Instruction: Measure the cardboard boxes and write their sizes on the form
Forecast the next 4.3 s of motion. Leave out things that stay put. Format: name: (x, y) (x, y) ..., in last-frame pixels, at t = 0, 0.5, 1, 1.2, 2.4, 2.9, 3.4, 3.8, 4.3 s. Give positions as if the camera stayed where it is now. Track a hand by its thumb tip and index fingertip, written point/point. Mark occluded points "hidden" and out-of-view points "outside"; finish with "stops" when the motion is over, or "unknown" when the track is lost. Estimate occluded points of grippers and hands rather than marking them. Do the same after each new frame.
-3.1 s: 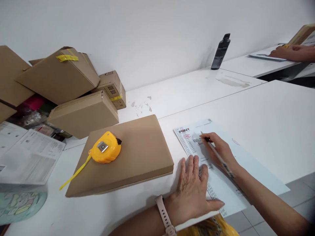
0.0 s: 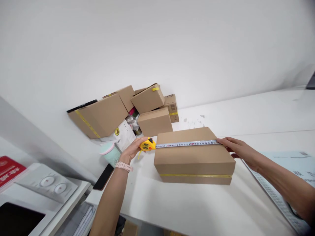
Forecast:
yellow tape measure: (148, 145) (147, 155) (153, 154) (153, 153) hidden hidden (161, 217) (155, 172) (224, 221)
cardboard box with yellow tape: (193, 156) (201, 161) (211, 166) (212, 165) (213, 169) (213, 169) (212, 167) (218, 162) (205, 148)
left hand: (149, 138)/(151, 139) (146, 150)/(154, 152) (151, 150)/(161, 149) (154, 149)/(164, 149) unknown

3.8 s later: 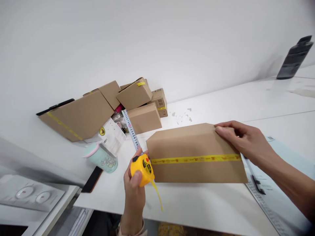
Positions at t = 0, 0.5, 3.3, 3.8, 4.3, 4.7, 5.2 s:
yellow tape measure: (142, 170) (204, 205) outside (202, 215) (188, 183) (185, 187) (185, 187)
cardboard box with yellow tape: (196, 155) (186, 142) (170, 147) stops
black and clear pen: (255, 180) (255, 180) (255, 180) (255, 180) (278, 162) (290, 163) (281, 151)
left hand: (137, 174)/(138, 154) (204, 203)/(196, 178) unknown
right hand: (215, 129)/(216, 131) (199, 113)/(201, 122) (275, 152)/(260, 145) (237, 173)/(237, 179) (268, 154)/(256, 153) (265, 150)/(251, 154) (244, 156)/(248, 162)

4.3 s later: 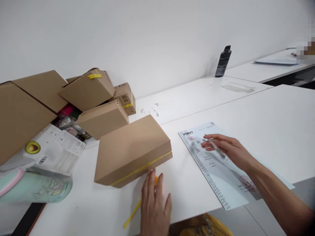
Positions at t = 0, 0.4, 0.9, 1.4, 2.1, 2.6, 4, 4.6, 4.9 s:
yellow tape measure: (156, 181) (152, 187) stops
black and clear pen: (216, 147) (223, 147) (219, 139) (216, 138) (215, 139) (216, 139) stops
left hand: (163, 191)/(164, 174) (237, 198)/(211, 162) (234, 194)/(210, 160) (232, 192)/(209, 159) stops
right hand: (211, 139)/(204, 139) (209, 135)/(201, 140) (197, 144)/(200, 147) (197, 147)/(204, 151) (196, 148)/(205, 151) (197, 147)/(205, 151) (199, 146)/(206, 150) stops

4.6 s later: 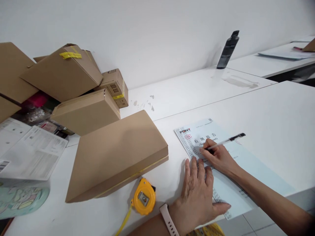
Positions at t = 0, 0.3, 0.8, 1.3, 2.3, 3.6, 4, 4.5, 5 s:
yellow tape measure: (144, 197) (144, 197) (144, 197) (144, 197) (161, 227) (56, 170) (44, 177) outside (122, 220)
cardboard box with yellow tape: (118, 155) (118, 155) (118, 155) (118, 155) (118, 155) (119, 166) (121, 164) (97, 187) (97, 187)
black and clear pen: (222, 143) (222, 142) (222, 142) (223, 142) (200, 161) hidden hidden hidden hidden
left hand: (233, 205)/(209, 166) (234, 206)/(209, 166) (233, 205)/(209, 166) (234, 205)/(209, 166) outside/(147, 195) (42, 166)/(58, 162) (26, 172)/(49, 166) outside/(129, 233) outside/(132, 197)
right hand: (199, 149)/(206, 154) (199, 149)/(206, 154) (200, 149)/(207, 153) (200, 147)/(207, 153) (195, 178)/(183, 175) (144, 126)/(152, 132) (144, 126)/(151, 133) (109, 124)/(122, 125) (113, 122)/(120, 123)

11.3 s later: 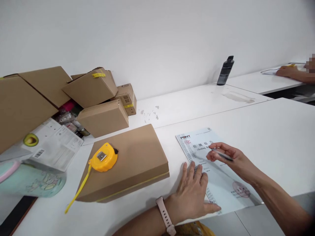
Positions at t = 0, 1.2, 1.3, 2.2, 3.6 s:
right hand: (212, 152)/(209, 149) (195, 151)/(205, 158) (194, 150)/(205, 159) (195, 150)/(205, 160) (197, 152)/(207, 159)

